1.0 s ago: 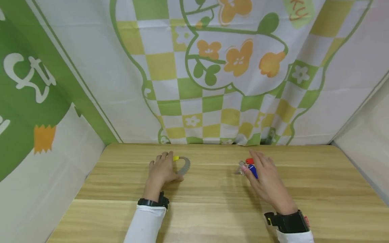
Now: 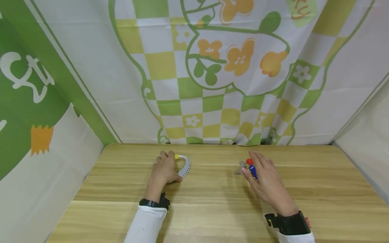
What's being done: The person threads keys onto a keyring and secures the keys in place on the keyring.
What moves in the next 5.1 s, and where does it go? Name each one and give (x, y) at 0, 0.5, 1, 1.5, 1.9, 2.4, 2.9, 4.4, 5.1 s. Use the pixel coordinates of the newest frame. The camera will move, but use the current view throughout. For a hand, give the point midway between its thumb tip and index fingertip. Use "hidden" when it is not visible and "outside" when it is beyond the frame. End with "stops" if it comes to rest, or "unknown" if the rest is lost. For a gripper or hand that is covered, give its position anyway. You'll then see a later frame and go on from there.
gray perforated keyring with yellow handle: (181, 165) (180, 168) (181, 166) (183, 164) (186, 164) (186, 161) (186, 159) (190, 164) (192, 166)
left hand: (173, 167) (175, 166) (176, 166) (177, 162) (183, 161) (183, 158) (184, 156) (187, 163) (188, 165)
right hand: (239, 160) (239, 160) (240, 160) (242, 160) (248, 157) (250, 157) (248, 158) (246, 165) (243, 164)

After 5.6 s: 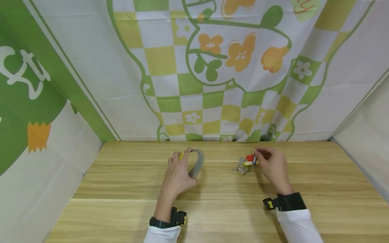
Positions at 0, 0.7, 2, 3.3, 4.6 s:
gray perforated keyring with yellow handle: (193, 163) (196, 163) (196, 162) (198, 161) (207, 166)
key with blue tag: (252, 161) (243, 163) (233, 161) (233, 160) (225, 174)
left hand: (188, 162) (190, 161) (192, 159) (193, 160) (202, 165)
right hand: (248, 150) (237, 150) (230, 151) (231, 152) (222, 160)

